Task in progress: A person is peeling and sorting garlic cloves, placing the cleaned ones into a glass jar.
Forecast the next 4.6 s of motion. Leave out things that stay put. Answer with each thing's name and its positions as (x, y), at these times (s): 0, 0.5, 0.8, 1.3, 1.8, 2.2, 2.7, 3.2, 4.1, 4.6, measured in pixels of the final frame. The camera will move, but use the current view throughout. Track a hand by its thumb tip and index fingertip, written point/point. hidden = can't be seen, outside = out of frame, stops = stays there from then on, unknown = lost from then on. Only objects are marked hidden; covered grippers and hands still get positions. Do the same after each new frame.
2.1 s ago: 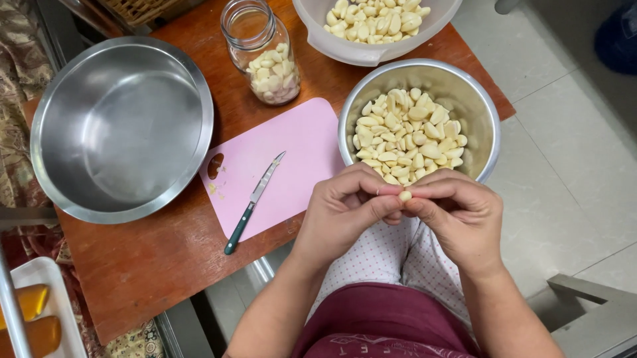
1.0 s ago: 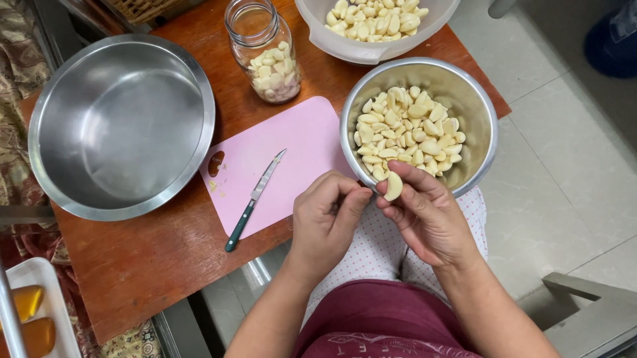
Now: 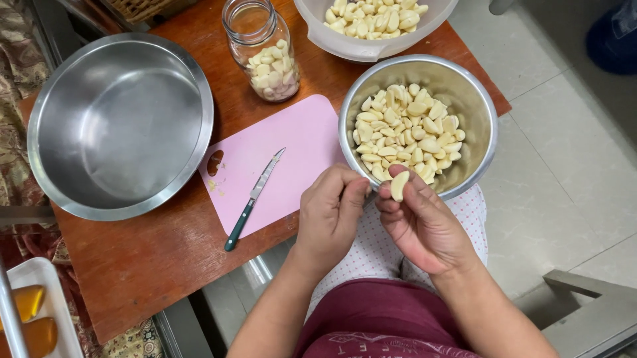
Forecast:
garlic clove: (399, 185) (398, 188) (393, 189) (395, 188) (395, 195) (397, 192) (388, 191) (377, 196) (372, 181) (385, 192)
left hand: (361, 178)/(369, 193) (390, 193)/(388, 184) (361, 175)/(367, 184) (395, 195)/(395, 183) (349, 173)/(344, 195) (319, 175)/(305, 196) (330, 178)/(339, 166) (348, 185)/(361, 167) (359, 183)/(348, 163) (374, 196)/(354, 175)
right hand: (406, 188)/(391, 167) (402, 194)/(395, 169) (401, 192)/(389, 167) (400, 197)/(393, 172) (407, 192)/(387, 172) (412, 183)/(391, 171) (385, 204)/(381, 172) (378, 209)/(370, 173) (420, 176)/(398, 194) (380, 202)/(400, 211)

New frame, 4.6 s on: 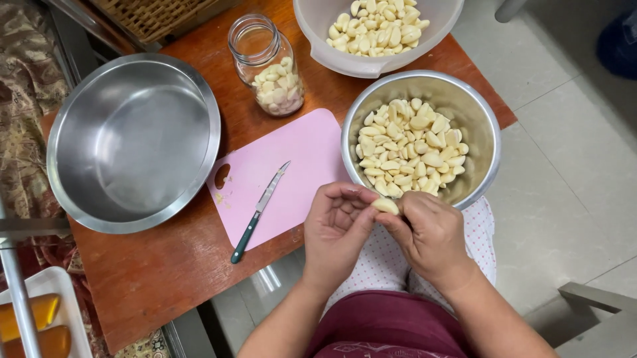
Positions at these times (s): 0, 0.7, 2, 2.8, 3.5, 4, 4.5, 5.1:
garlic clove: hidden hidden hidden (420, 170) (426, 181) (427, 166) (431, 177) (419, 180)
garlic clove: hidden hidden hidden (437, 173) hidden hidden (453, 201) (445, 204)
left hand: (374, 210)/(354, 189) (248, 42)/(247, 23) (402, 153)/(397, 151) (416, 173)/(413, 166) (413, 179)/(422, 173) (431, 170)/(429, 152) (423, 174)/(425, 165) (421, 180)/(414, 166)
right hand: (380, 217)/(401, 225) (460, 150)/(441, 131) (424, 168)/(417, 161) (427, 177)/(425, 159) (418, 188)/(418, 172) (430, 168)/(421, 142) (418, 182)/(425, 158) (414, 192)/(416, 166)

